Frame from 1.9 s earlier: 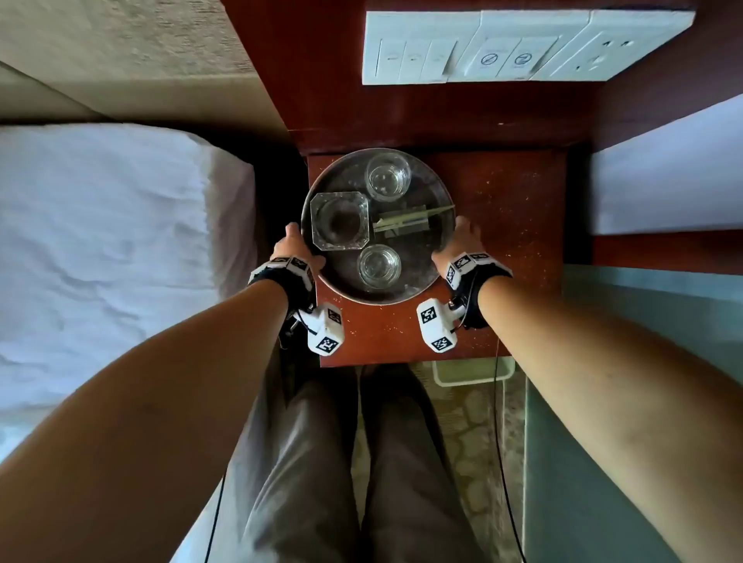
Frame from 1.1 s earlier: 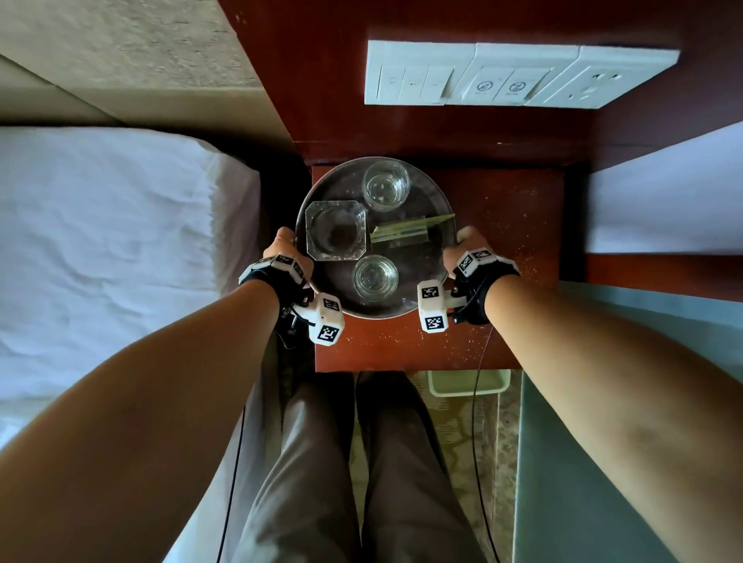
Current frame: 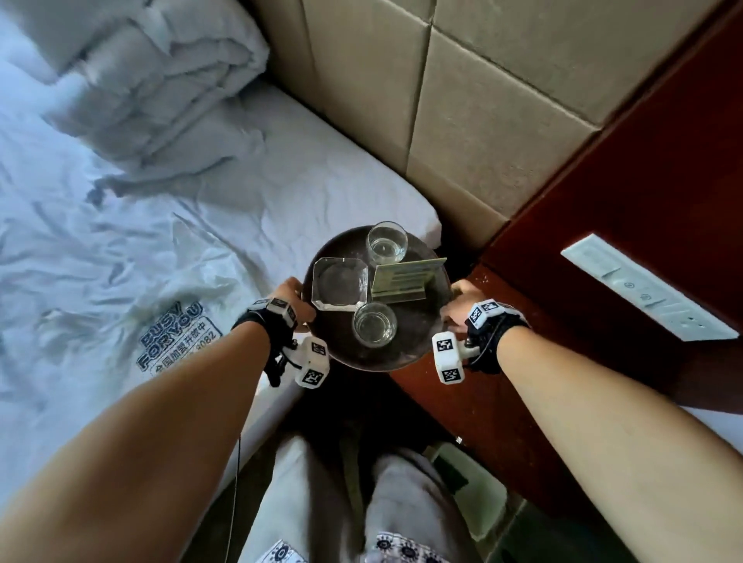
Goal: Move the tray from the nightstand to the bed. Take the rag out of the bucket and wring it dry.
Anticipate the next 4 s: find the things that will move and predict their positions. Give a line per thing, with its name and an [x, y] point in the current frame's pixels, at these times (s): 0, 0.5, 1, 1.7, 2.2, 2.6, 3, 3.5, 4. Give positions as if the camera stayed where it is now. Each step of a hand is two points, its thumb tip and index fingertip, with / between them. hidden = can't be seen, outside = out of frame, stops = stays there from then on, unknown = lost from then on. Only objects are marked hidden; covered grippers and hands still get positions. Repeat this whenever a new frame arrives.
round metal tray with glassware: [377, 298] [244, 304] [167, 330] [178, 351] [181, 344] stops
left hand: [313, 316]/[307, 298] [186, 344]/[177, 328] [114, 386]/[104, 370] [136, 398]/[132, 390] [122, 383]/[116, 370] [123, 333]/[126, 312] [262, 370]/[266, 324] [449, 490]/[467, 456] [469, 525]/[484, 493]
right hand: [446, 319]/[442, 301] [309, 301]/[309, 285] [203, 304]/[224, 299] [218, 324]/[223, 318] [206, 316]/[210, 303] [214, 299]/[210, 287] [322, 367]/[329, 339] [510, 549]/[517, 511] outside/[516, 551]

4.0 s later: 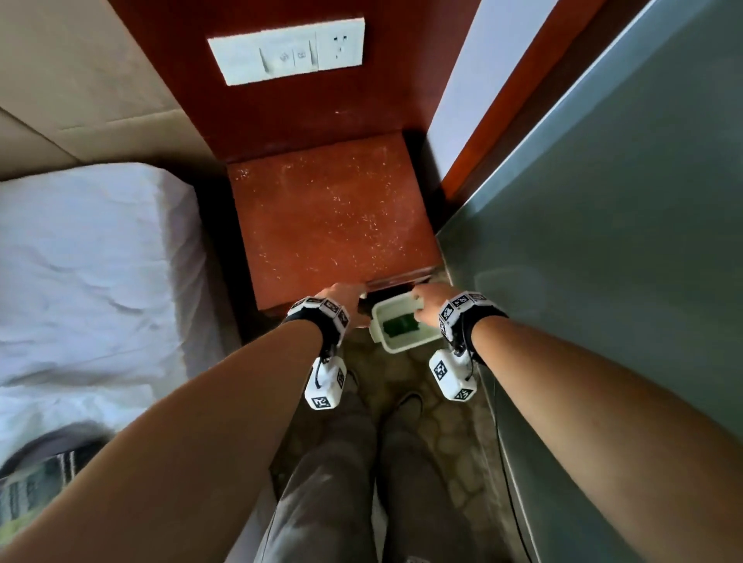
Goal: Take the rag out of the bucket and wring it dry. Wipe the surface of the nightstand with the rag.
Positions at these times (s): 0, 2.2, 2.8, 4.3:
green rag: [401, 325] [419, 326] [428, 328] [328, 163]
left hand: [370, 319]/[364, 293] [412, 334]/[413, 326] [415, 325]/[421, 313] [315, 168]/[307, 144]
right hand: [417, 312]/[413, 299] [410, 319]/[417, 330] [436, 319]/[425, 315] [318, 162]/[314, 148]

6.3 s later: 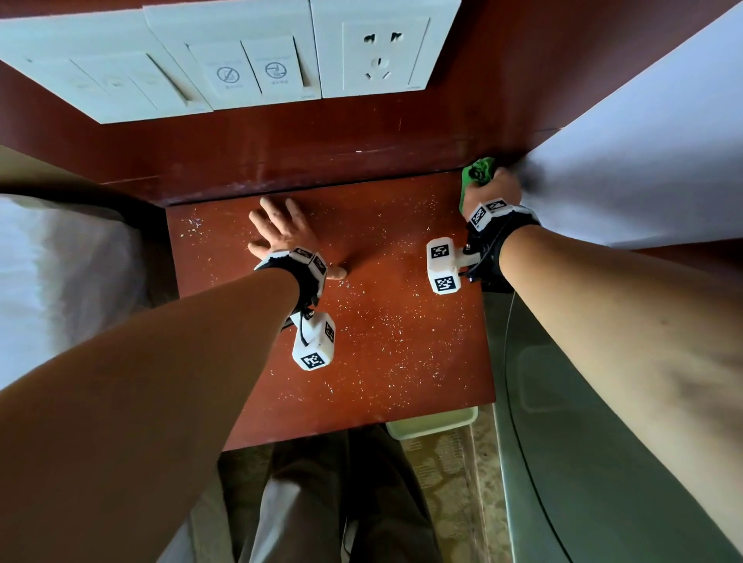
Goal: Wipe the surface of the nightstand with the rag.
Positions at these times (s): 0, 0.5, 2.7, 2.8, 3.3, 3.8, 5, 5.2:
green rag: [477, 178] [450, 179] [491, 183] [489, 181] [471, 170] [418, 202] [402, 244] [434, 202]
right hand: [477, 171]/[485, 175] [456, 194]/[463, 183] [483, 193]/[498, 180] [466, 190]/[481, 181] [467, 182]/[474, 176] [428, 213]/[429, 203] [417, 248]/[403, 240] [436, 214]/[439, 215]

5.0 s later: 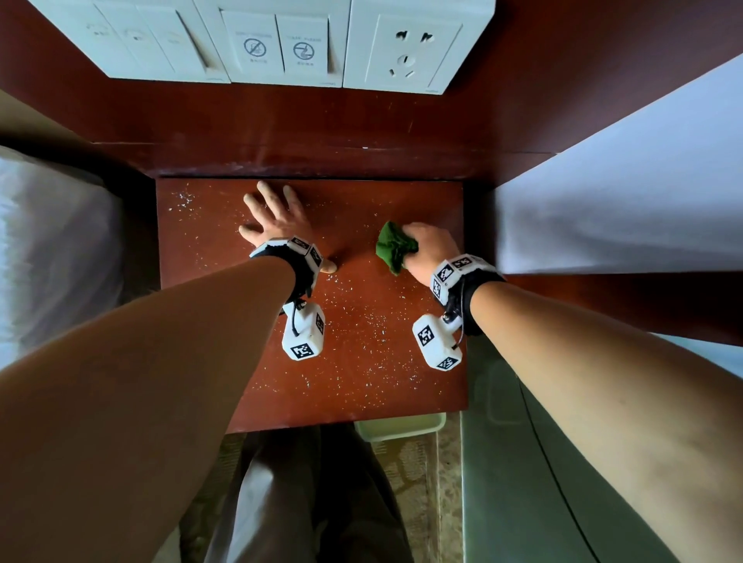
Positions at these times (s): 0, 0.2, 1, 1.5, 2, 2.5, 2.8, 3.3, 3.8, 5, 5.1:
green rag: [395, 246] [430, 208] [398, 203] [438, 192] [390, 186] [370, 213] [422, 180] [367, 232] [412, 190] [394, 184] [389, 183]
left hand: [337, 272]/[283, 187] [337, 272]/[282, 186] [337, 273]/[282, 187] [336, 271]/[282, 187] [338, 272]/[283, 188] [334, 275]/[284, 190] [298, 279]/[258, 187] [288, 287]/[260, 187] [292, 286]/[263, 188] [284, 287]/[254, 188] [284, 286]/[254, 188]
right hand: [409, 251]/[396, 241] [431, 220]/[434, 221] [411, 213]/[406, 204] [444, 206]/[446, 202] [399, 196]/[403, 199] [380, 222]/[383, 227] [422, 191]/[430, 195] [383, 235]/[373, 219] [411, 199]/[415, 204] [395, 196]/[403, 199] [394, 193]/[401, 195]

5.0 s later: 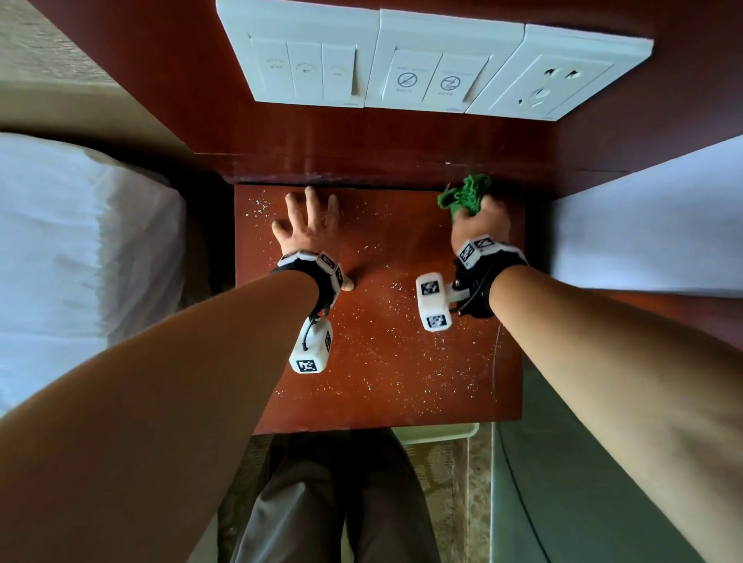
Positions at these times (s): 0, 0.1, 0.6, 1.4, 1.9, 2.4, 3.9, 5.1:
green rag: [464, 195] [458, 194] [374, 244] [423, 198] [351, 208] [365, 241] [335, 243] [310, 237]
left hand: [353, 293]/[328, 196] [353, 291]/[329, 196] [353, 291]/[328, 195] [297, 293]/[283, 193] [299, 293]/[284, 192] [299, 294]/[285, 192] [296, 293]/[278, 194] [282, 298]/[248, 199]
right hand: [466, 207]/[471, 210] [464, 204]/[468, 205] [386, 241]/[383, 249] [426, 209]/[434, 206] [369, 219]/[368, 212] [379, 247]/[377, 254] [350, 250]/[344, 252] [327, 245]/[327, 248]

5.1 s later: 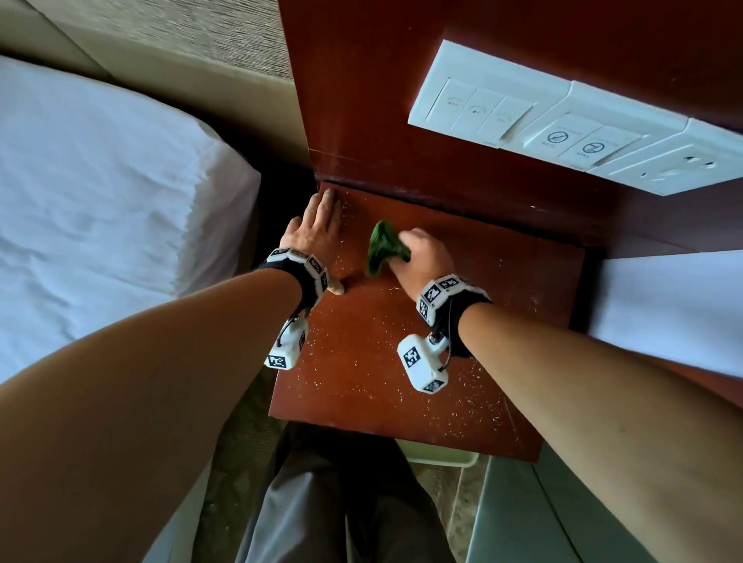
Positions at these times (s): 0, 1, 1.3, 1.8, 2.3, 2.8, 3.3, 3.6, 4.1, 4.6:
green rag: [384, 246] [347, 266] [355, 246] [387, 229] [391, 225] [388, 214] [353, 204] [346, 205] [349, 204] [343, 249]
left hand: [342, 296]/[333, 198] [329, 300]/[324, 196] [320, 291]/[327, 198] [371, 242]/[398, 204] [377, 216]/[397, 205] [371, 225]/[395, 223] [343, 215]/[364, 205] [335, 218]/[351, 201] [331, 207]/[342, 190] [324, 240]/[330, 237]
right hand: [398, 257]/[398, 259] [366, 261]/[344, 249] [365, 258]/[375, 261] [373, 235]/[386, 219] [420, 261]/[433, 223] [414, 256]/[461, 222] stops

